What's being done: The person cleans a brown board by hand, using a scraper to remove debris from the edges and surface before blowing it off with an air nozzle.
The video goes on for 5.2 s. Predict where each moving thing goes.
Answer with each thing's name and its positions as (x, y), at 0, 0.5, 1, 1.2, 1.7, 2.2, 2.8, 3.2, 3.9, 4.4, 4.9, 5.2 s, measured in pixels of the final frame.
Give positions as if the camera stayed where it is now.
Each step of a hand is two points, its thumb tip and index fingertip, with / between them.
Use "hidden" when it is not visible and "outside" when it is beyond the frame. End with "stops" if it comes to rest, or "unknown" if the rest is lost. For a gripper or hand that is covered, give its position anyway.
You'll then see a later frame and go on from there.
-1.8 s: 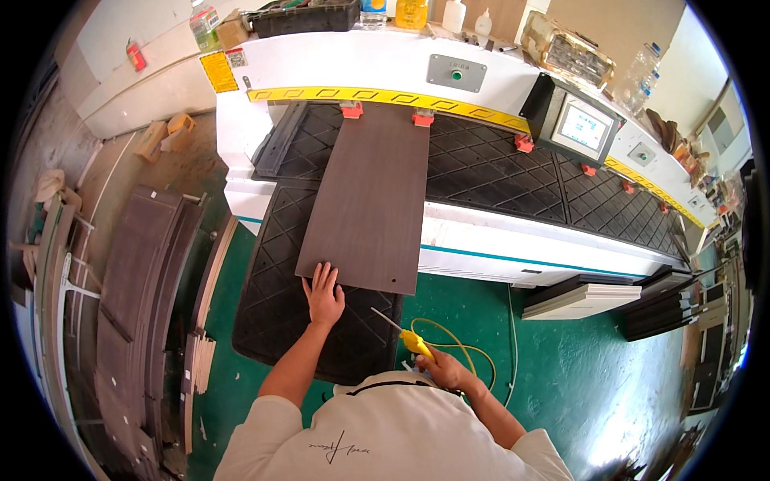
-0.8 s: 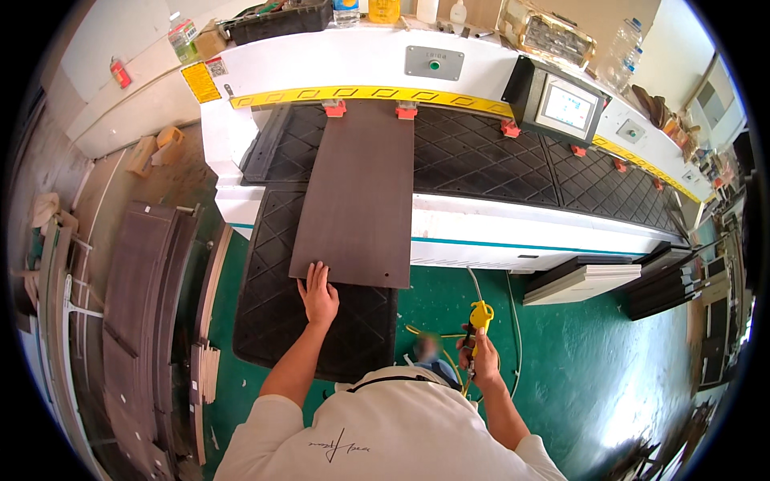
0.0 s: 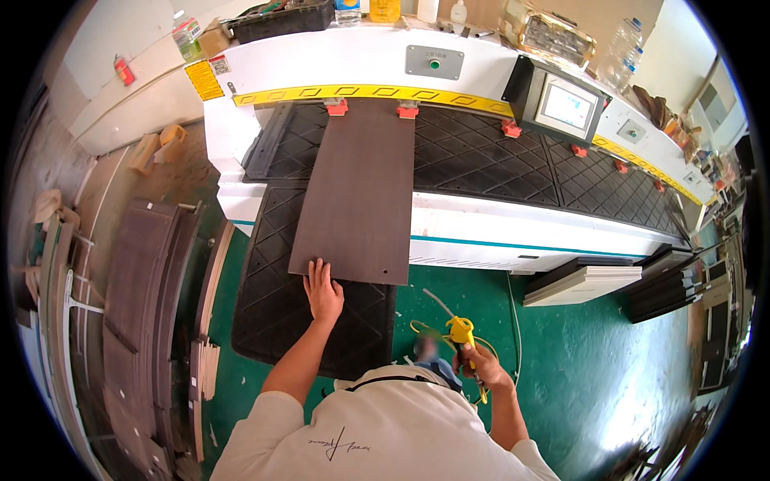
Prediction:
brown grooved board: (359, 190) (358, 190) (359, 191) (360, 191) (339, 247) (322, 305) (323, 305) (318, 305) (328, 302) (302, 280) (347, 299) (351, 302)
yellow air blow gun with hose: (461, 331) (461, 328) (493, 312) (457, 334) (426, 330) (448, 282) (467, 294) (436, 263) (449, 343) (431, 346) (432, 340) (448, 258)
left hand: (333, 281)/(327, 263) (346, 282)/(334, 264) (392, 293)/(382, 274) (396, 283)/(382, 272) (319, 357)/(311, 353) (310, 402)/(282, 377) (325, 379)/(319, 346) (321, 377)/(318, 346) (302, 383)/(305, 348) (232, 267)/(224, 271) (289, 272)/(282, 265) (286, 326)/(270, 315)
right hand: (466, 343)/(455, 354) (466, 339)/(457, 348) (490, 323)/(477, 326) (463, 343)/(457, 351) (430, 343)/(432, 334) (448, 295)/(458, 293) (466, 303)/(474, 308) (438, 277)/(446, 282) (463, 352)/(462, 359) (445, 350)/(448, 357) (441, 349)/(450, 359) (449, 273)/(448, 282)

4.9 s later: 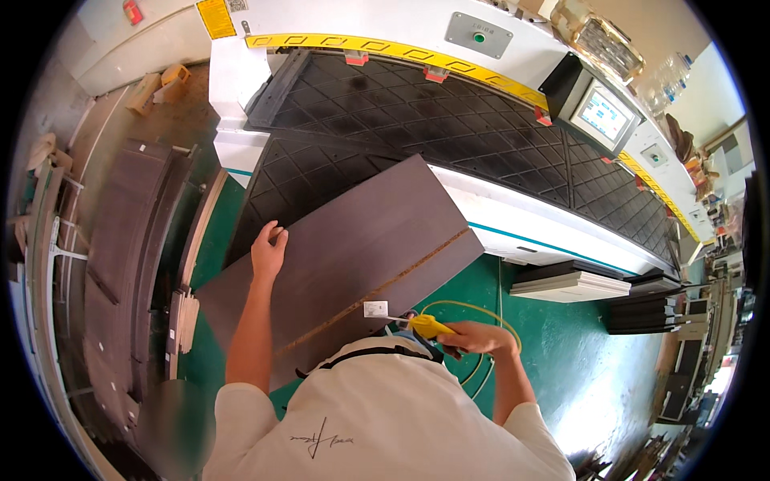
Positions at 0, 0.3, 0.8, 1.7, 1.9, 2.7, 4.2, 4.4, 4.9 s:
brown grooved board: (343, 267) (345, 271) (342, 273) (341, 278) (341, 277) (353, 308) (609, 386) (620, 382) (642, 371)
yellow air blow gun with hose: (428, 326) (456, 241) (476, 211) (481, 214) (482, 219) (470, 340) (541, 451) (558, 444) (599, 429)
left hand: (284, 232)/(277, 223) (274, 289)/(258, 276) (243, 358)/(230, 358) (239, 356)/(231, 354) (229, 345)/(224, 346) (204, 288)/(196, 286) (652, 348)/(647, 344) (659, 349)/(655, 344) (669, 343)/(666, 339)
right hand: (437, 337)/(443, 348) (455, 257)/(451, 266) (469, 230)/(473, 224) (471, 232)/(476, 222) (473, 237)/(477, 229) (456, 349)/(454, 351) (544, 446)/(540, 443) (559, 442)/(554, 440) (599, 428)/(595, 428)

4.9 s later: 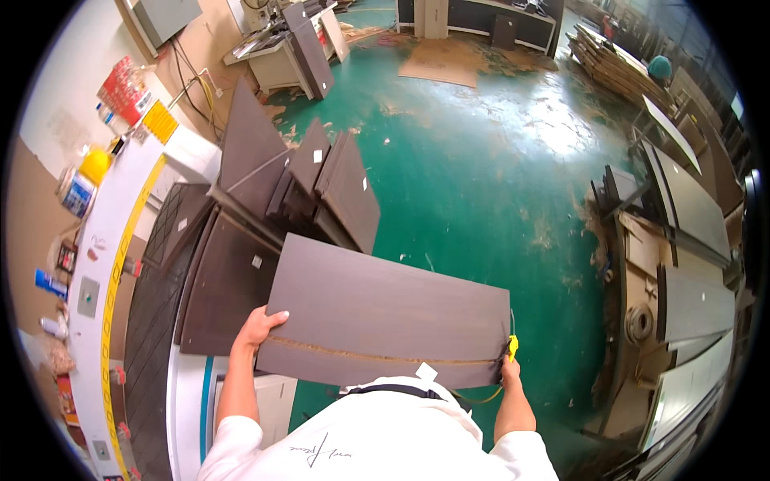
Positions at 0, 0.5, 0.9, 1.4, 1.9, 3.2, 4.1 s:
brown grooved board: (387, 315) (420, 94) outside (374, 3) (337, 10) (313, 33) (336, 22)
yellow air blow gun with hose: (513, 346) (525, 240) (467, 86) hidden hidden (332, 48) (344, 52)
left hand: (288, 312)/(291, 305) (381, 76)/(379, 79) (417, 20)/(414, 20) (385, 28)/(385, 26) (352, 26)/(349, 26) (333, 31)/(328, 31) (375, 66)/(378, 71)
right hand: (507, 354)/(504, 357) (512, 237)/(507, 239) (453, 87)/(450, 91) (388, 39)/(381, 41) (352, 36)/(348, 38) (327, 50)/(323, 54) (351, 56)/(356, 59)

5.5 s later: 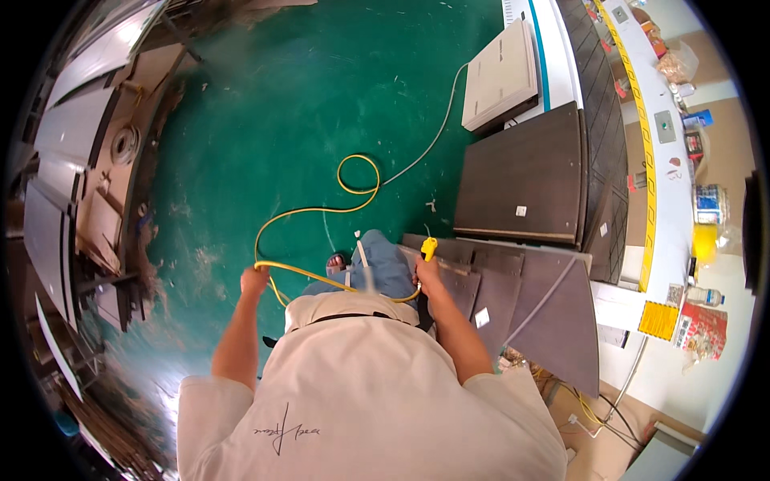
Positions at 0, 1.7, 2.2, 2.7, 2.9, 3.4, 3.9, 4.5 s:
yellow air blow gun with hose: (428, 249) outside outside outside outside outside outside outside
left hand: (264, 264)/(265, 273) outside outside outside outside outside outside outside
right hand: (415, 254)/(416, 260) outside outside outside outside outside outside outside

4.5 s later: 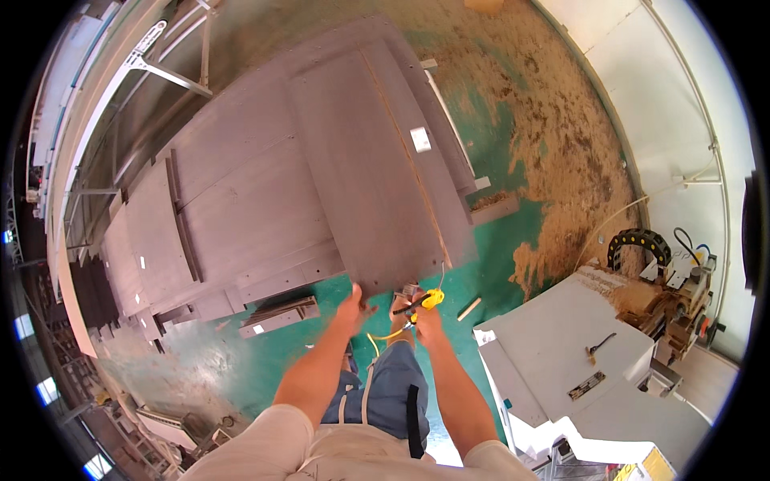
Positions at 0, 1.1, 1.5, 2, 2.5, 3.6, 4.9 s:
brown grooved board: (379, 168) outside outside outside outside outside outside
yellow air blow gun with hose: (431, 298) outside outside outside outside outside outside
left hand: (357, 283)/(367, 289) (297, 347)/(318, 345) (362, 438)/(374, 427) outside/(393, 470) (412, 475)/(410, 458) outside outside
right hand: (415, 299)/(415, 296) outside outside outside outside outside outside

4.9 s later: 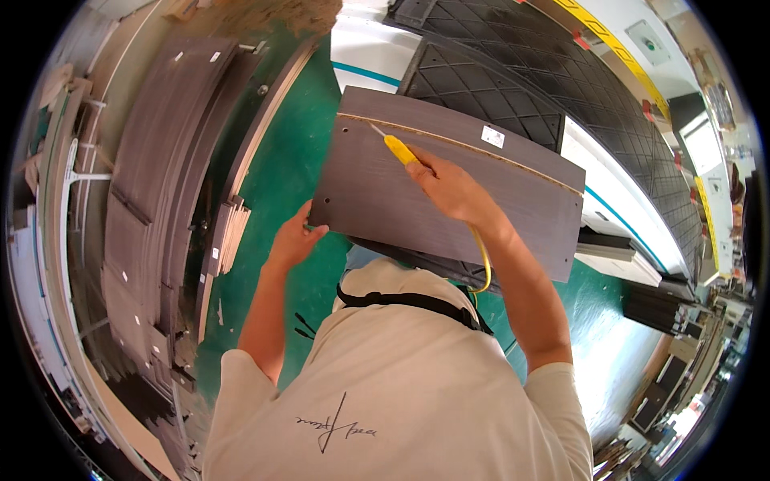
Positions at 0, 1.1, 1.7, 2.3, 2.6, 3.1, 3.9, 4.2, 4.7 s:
brown grooved board: (451, 180) (469, 188) (513, 97) (522, 94) (534, 101) (528, 96) (543, 102) stops
yellow air blow gun with hose: (401, 150) (487, 273) (426, 180) (456, 178) (553, 223) (506, 197) (612, 208) (600, 228) (592, 228)
left hand: (324, 229)/(310, 201) (320, 221)/(352, 188) (508, 48)/(484, 32) (530, 34)/(502, 26) (530, 33)/(500, 22) (526, 30)/(495, 17) (524, 27)/(492, 18) (530, 26)/(496, 17) (527, 25)/(489, 16)
right hand: (404, 180)/(401, 169) (495, 298)/(486, 280) (439, 212)/(438, 180) (460, 205)/(467, 186) (541, 231)/(535, 224) (538, 216)/(527, 196) (609, 229)/(594, 217) (602, 239)/(589, 233) (594, 233)/(581, 231)

